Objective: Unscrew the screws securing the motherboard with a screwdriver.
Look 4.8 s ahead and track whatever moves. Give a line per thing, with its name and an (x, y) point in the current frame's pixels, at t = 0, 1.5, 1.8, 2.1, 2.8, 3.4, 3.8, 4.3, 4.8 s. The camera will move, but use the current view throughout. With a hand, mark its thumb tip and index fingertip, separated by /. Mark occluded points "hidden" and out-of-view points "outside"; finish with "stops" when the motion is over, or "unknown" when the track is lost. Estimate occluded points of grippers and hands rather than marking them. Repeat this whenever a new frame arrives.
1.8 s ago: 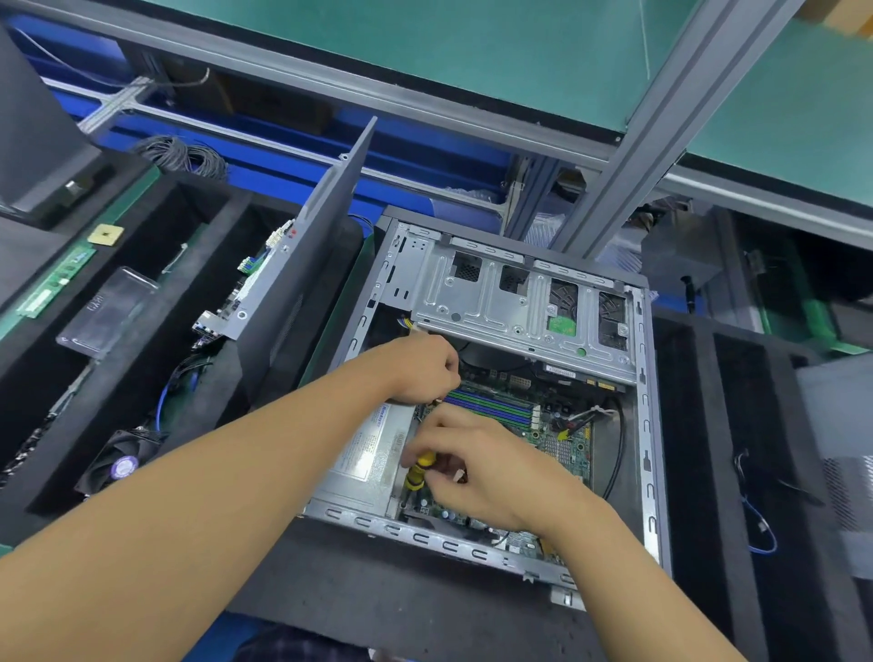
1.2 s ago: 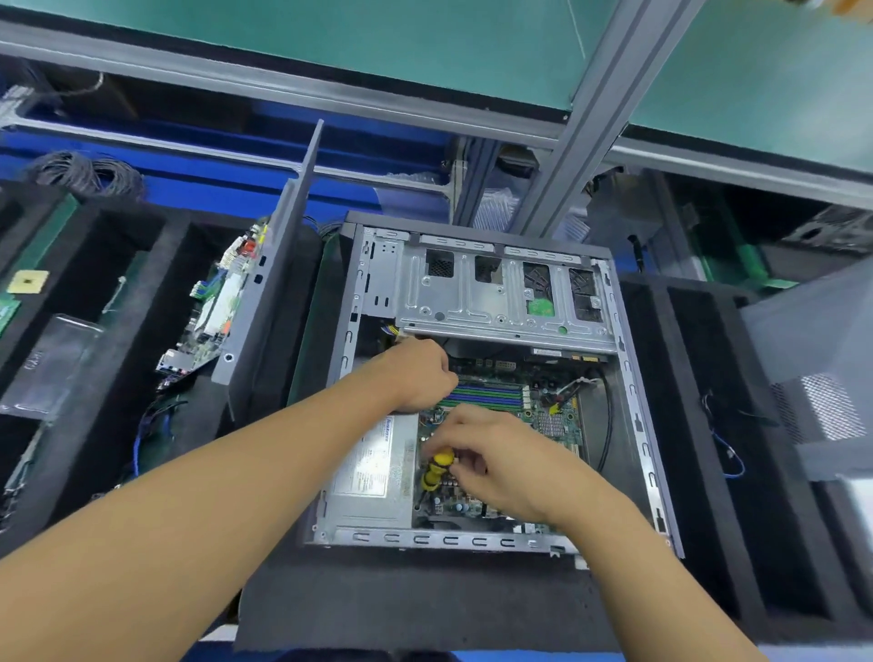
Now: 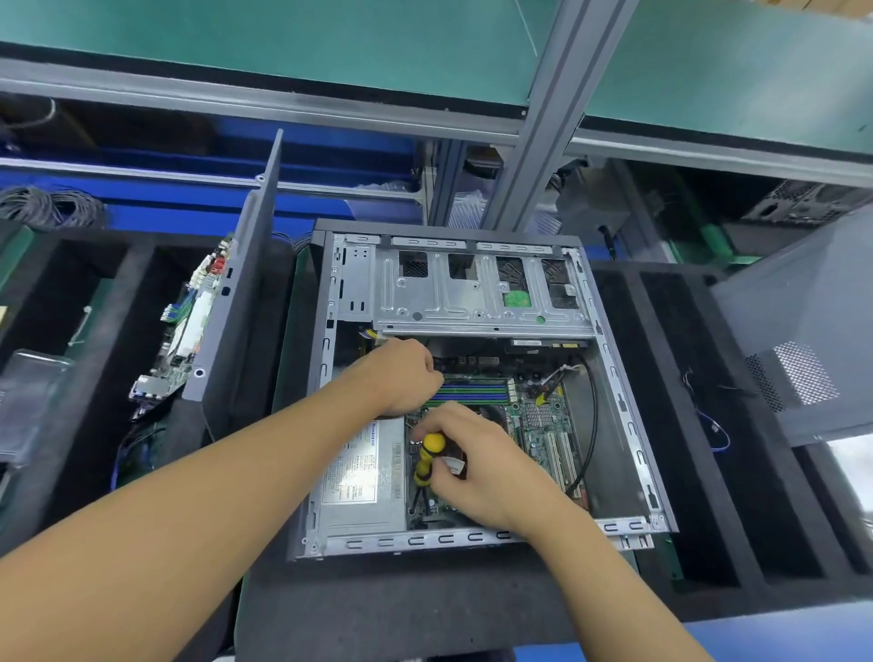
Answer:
yellow and black screwdriver: (424, 468) (424, 467) (423, 471) (424, 467) (427, 466) (430, 460) (432, 465) (432, 456) (513, 399)
left hand: (433, 372)/(421, 392) (433, 369)/(424, 388) (433, 368)/(425, 389) (432, 369)/(422, 388) (432, 369)/(425, 386) (432, 368)/(425, 388) (434, 368)/(428, 386) (431, 371)/(422, 391) (435, 365)/(446, 380)
right hand: (437, 459)/(413, 436) (433, 449)/(418, 424) (428, 450)/(413, 433) (425, 449)/(420, 407) (433, 442)/(418, 417) (439, 442)/(421, 421) (427, 446)/(426, 439) (433, 435)/(419, 414) (549, 372)/(553, 351)

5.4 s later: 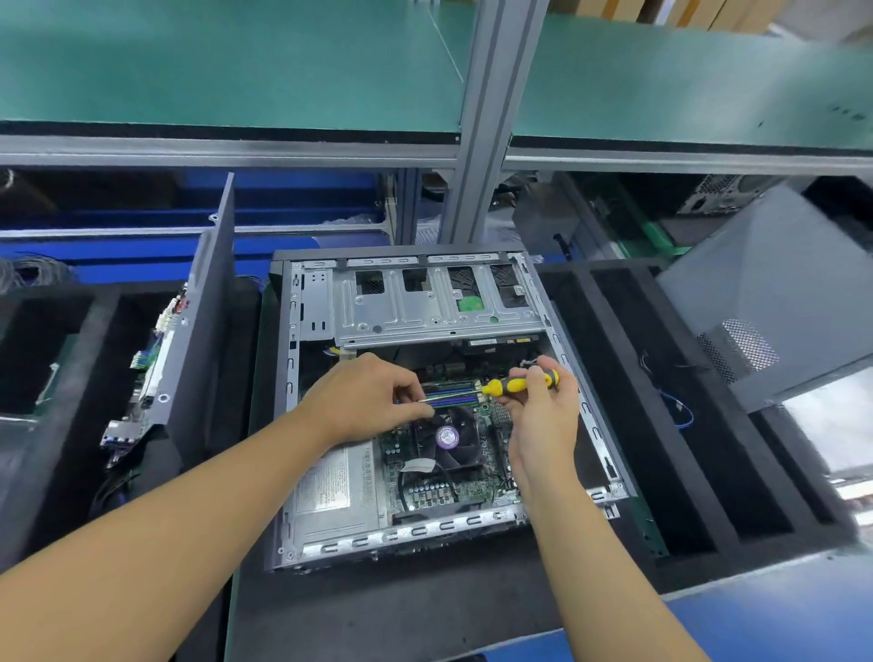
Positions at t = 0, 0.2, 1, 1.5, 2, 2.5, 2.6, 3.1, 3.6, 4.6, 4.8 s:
yellow and black screwdriver: (496, 388) (505, 384) (816, 403) (849, 420) (661, 350) (540, 427) (533, 442) (533, 461) (534, 467) stops
small metal screw: (424, 401) (425, 396) (684, 414) hidden hidden hidden hidden hidden hidden hidden hidden
left hand: (437, 408)/(422, 403) (428, 390)/(424, 396) (694, 398)/(690, 413) (670, 420)/(696, 436) (537, 362)/(557, 376) (496, 462)/(508, 461) (493, 467)/(491, 462) (498, 466)/(494, 466) (513, 485)/(496, 472) stops
right hand: (534, 369)/(537, 358) (545, 369)/(552, 357) (866, 376)/(872, 373) outside (689, 301)/(686, 289) (525, 408)/(536, 397) (518, 427)/(530, 415) (529, 445)/(531, 447) (533, 445)/(536, 448) (528, 453)/(537, 462) (529, 446)/(540, 450)

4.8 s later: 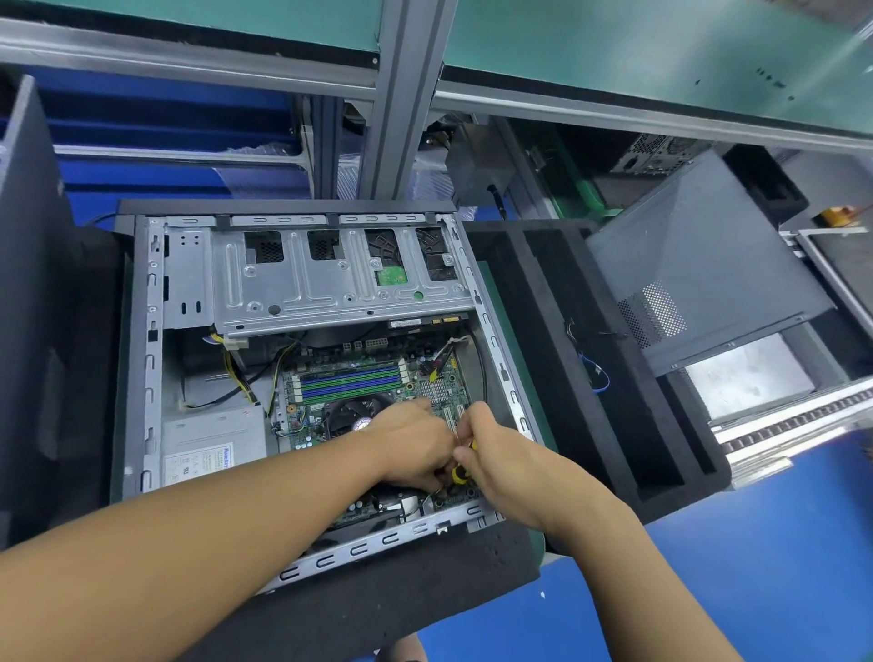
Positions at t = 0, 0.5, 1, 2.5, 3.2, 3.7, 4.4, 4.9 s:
left hand: (441, 475)/(427, 457) (440, 476)/(426, 459) (440, 476)/(427, 463) (458, 486)/(436, 463) (467, 481)/(463, 468) (471, 485)/(463, 456) (465, 483)/(449, 462) (466, 484)/(458, 458)
right hand: (455, 445)/(466, 448) (440, 446)/(477, 439) (457, 467)/(454, 458) (498, 453)/(464, 448) (480, 449)/(471, 438) (468, 439)/(475, 433) (471, 452)/(459, 445) (467, 444)/(463, 431)

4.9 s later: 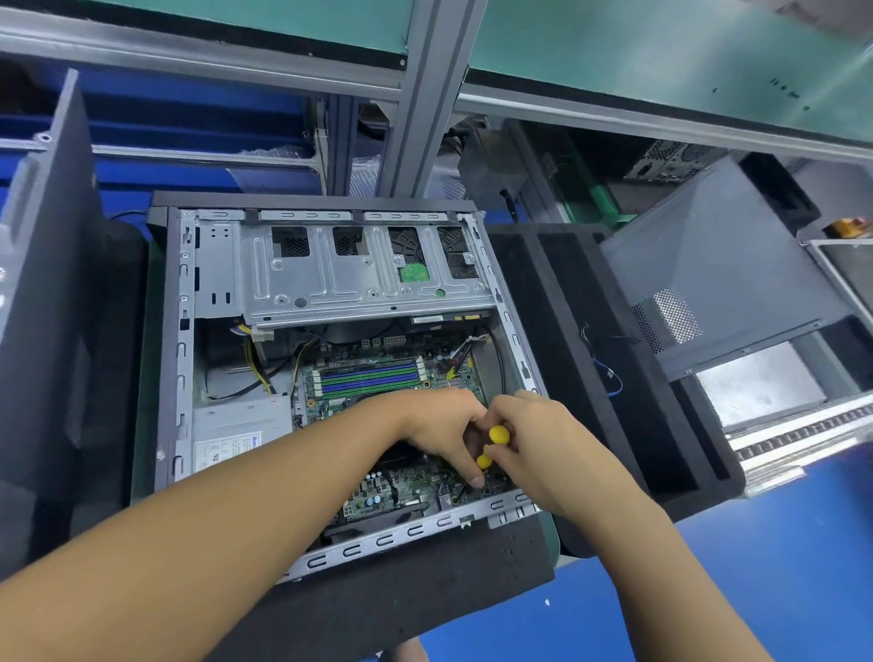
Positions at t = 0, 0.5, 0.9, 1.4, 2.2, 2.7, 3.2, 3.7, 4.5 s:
left hand: (485, 481)/(477, 455) (484, 486)/(473, 454) (487, 480)/(488, 454) (482, 478)/(476, 451) (482, 480)/(495, 460) (472, 462)/(459, 449) (490, 475)/(472, 450) (485, 475)/(477, 450) (481, 480)/(482, 448)
right hand: (489, 439)/(485, 427) (479, 434)/(484, 427) (474, 414)/(494, 415) (479, 426)/(483, 420) (486, 404)/(499, 411) (482, 410)/(492, 413) (489, 421)/(484, 413) (490, 423)/(483, 414) (487, 409)/(493, 409)

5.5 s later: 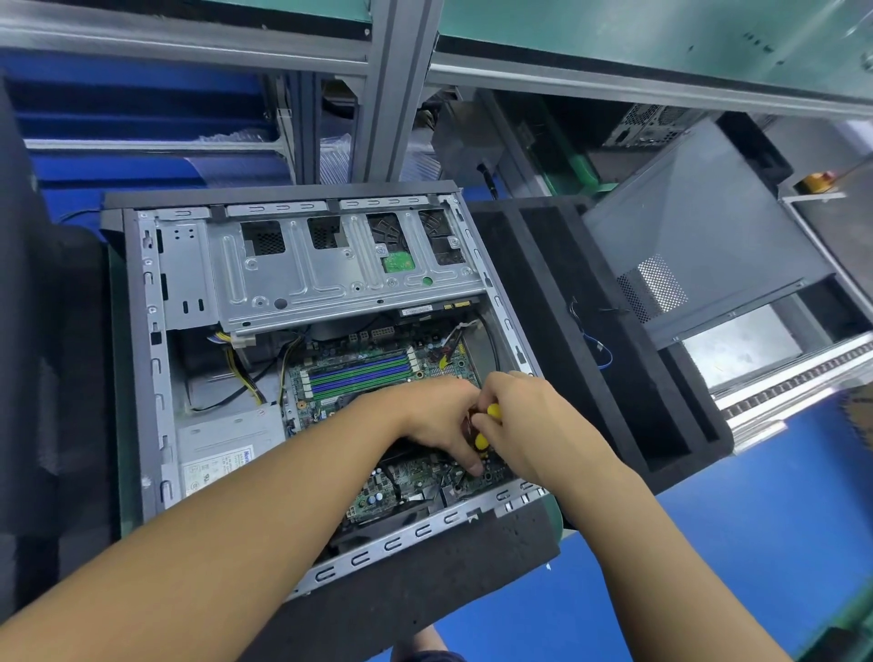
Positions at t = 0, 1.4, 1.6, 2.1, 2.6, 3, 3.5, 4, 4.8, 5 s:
yellow and black screwdriver: (483, 438) (483, 434) (486, 437) (487, 436) (519, 389) (539, 383) (603, 345) (706, 339) (684, 401) (672, 389)
left hand: (484, 472)/(482, 436) (482, 465)/(479, 436) (483, 467)/(493, 428) (446, 416)/(470, 423) (475, 449)/(483, 413) (484, 429)/(476, 428) (479, 369)/(488, 380) (604, 350)/(604, 356) (604, 417)/(607, 421) (611, 362)/(572, 389)
right hand: (476, 406)/(482, 401) (466, 399)/(487, 403) (485, 398)/(494, 397) (500, 394)/(500, 399) (549, 339)/(544, 355) (575, 344)/(568, 357) (648, 336)/(639, 337) (719, 348)/(728, 354) (697, 403)/(675, 389) (682, 390)/(661, 378)

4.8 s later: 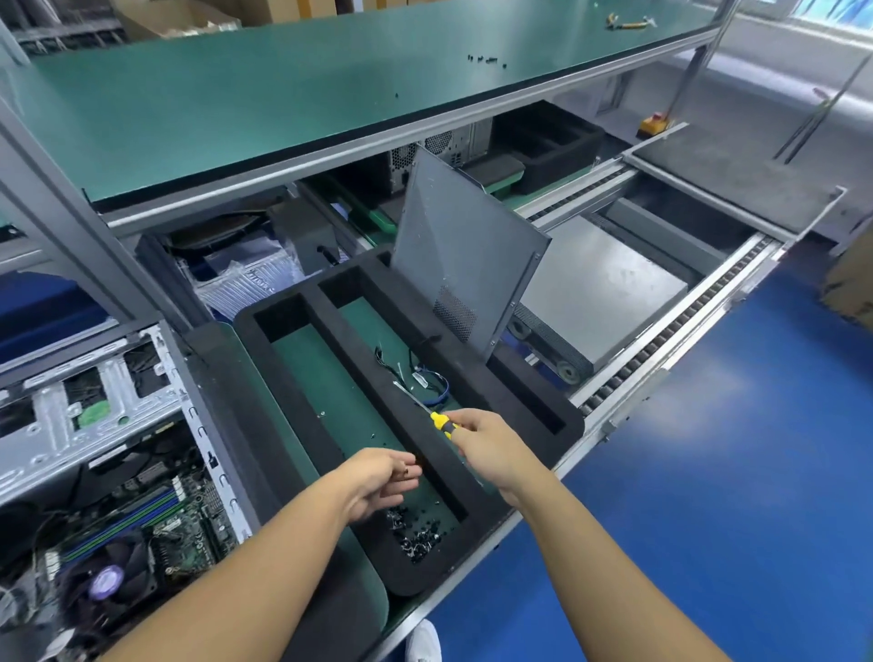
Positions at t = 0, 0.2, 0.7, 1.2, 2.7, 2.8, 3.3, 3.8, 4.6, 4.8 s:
yellow and black screwdriver: (442, 422) (427, 415) (239, 400) (97, 443) (200, 550) (199, 551) (200, 551) (204, 554) (202, 559) (191, 564)
left hand: (402, 463)/(417, 463) (374, 409)/(379, 442) (192, 403)/(225, 389) (112, 485)/(122, 504) (254, 567)/(252, 546) (257, 566)/(252, 548) (259, 566)/(252, 548) (255, 569)/(237, 558) stops
right hand: (448, 421)/(435, 412) (429, 413)/(420, 406) (269, 399)/(259, 391) (98, 414)/(99, 400) (183, 542)/(189, 522) (183, 541)/(189, 522) (186, 541)/(190, 523) (187, 547)/(195, 523) (168, 563)/(195, 551) (162, 542)/(210, 513)

